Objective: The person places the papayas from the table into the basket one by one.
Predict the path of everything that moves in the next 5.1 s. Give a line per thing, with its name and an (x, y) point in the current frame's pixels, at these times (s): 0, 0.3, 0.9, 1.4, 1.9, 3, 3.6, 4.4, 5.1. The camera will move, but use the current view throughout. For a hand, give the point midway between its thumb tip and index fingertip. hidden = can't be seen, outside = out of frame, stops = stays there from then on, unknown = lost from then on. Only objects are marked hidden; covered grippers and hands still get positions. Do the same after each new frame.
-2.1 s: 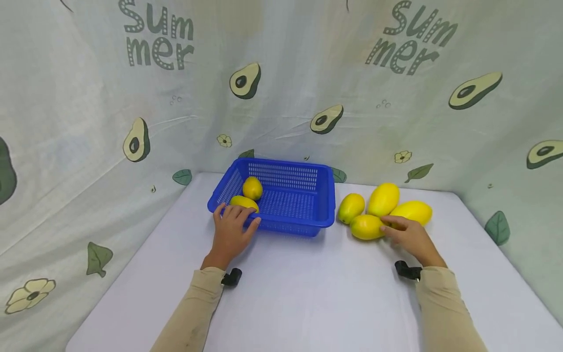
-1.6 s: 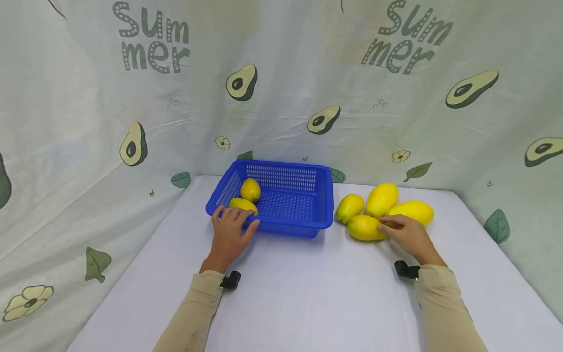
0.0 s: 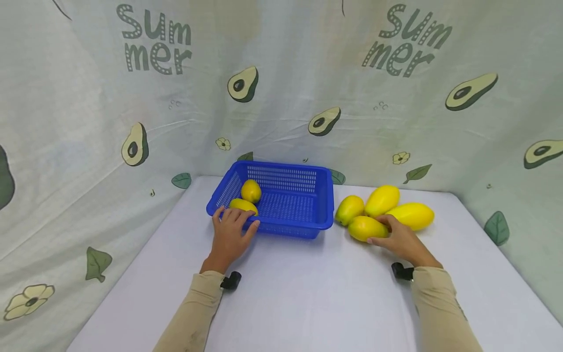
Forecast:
yellow oval papaya: (368, 230) (369, 230) (371, 232) (375, 229) (377, 222) (379, 214) (372, 205) (357, 185) (346, 173)
right hand: (376, 232) (377, 231) (379, 233) (386, 230) (386, 222) (386, 212) (379, 202) (363, 183) (350, 171)

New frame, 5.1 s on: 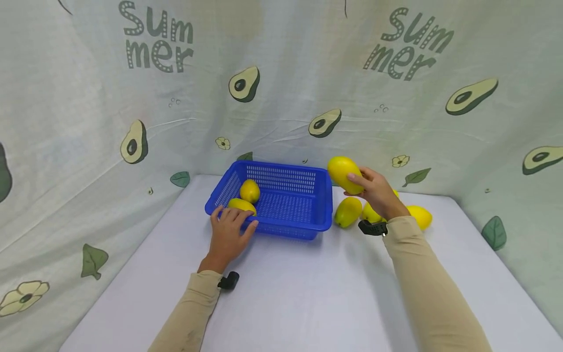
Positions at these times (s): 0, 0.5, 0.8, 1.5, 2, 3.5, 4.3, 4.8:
yellow oval papaya: (346, 175) (333, 166) (323, 166) (318, 167) (307, 163) (287, 159) (295, 196) (295, 196)
right hand: (350, 173) (338, 164) (330, 163) (321, 164) (313, 161) (290, 157) (293, 154) (322, 154)

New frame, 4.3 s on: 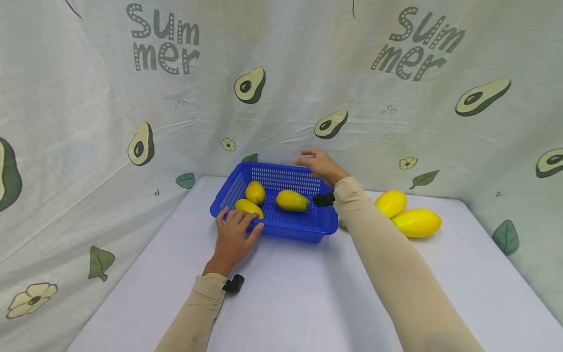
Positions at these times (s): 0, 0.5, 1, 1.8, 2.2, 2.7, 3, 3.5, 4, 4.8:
right hand: (299, 156) (328, 156) (348, 156) (376, 165) (389, 177) (399, 192) (407, 198) (436, 202) (454, 213) (443, 219)

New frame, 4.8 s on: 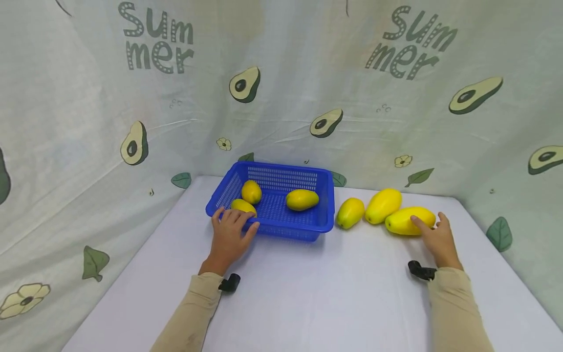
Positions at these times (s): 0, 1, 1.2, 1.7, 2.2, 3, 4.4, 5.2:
long yellow papaya: (410, 221) (410, 222) (409, 223) (412, 223) (414, 224) (419, 223) (409, 212) (402, 207)
right hand: (437, 217) (431, 219) (431, 220) (432, 219) (433, 220) (438, 219) (432, 209) (424, 201)

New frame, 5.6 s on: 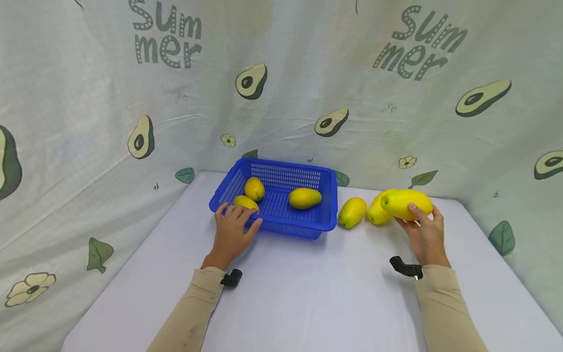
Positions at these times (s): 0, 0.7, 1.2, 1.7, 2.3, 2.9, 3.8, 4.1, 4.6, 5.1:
long yellow papaya: (406, 204) (394, 199) (370, 197) (365, 185) (351, 171) (337, 163) (306, 163) (298, 164) (295, 160) (290, 161)
right hand: (426, 203) (411, 196) (384, 193) (378, 179) (363, 163) (348, 152) (317, 151) (308, 152) (303, 149) (297, 150)

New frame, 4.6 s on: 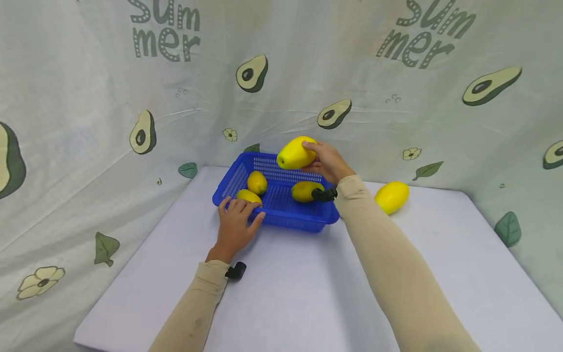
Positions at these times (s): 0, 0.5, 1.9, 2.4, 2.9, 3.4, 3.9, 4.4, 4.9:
long yellow papaya: (297, 154) (292, 154) (285, 186) stops
right hand: (306, 142) (299, 144) (314, 149) (332, 150) (349, 150) (360, 162) (367, 180) (370, 190) (363, 199)

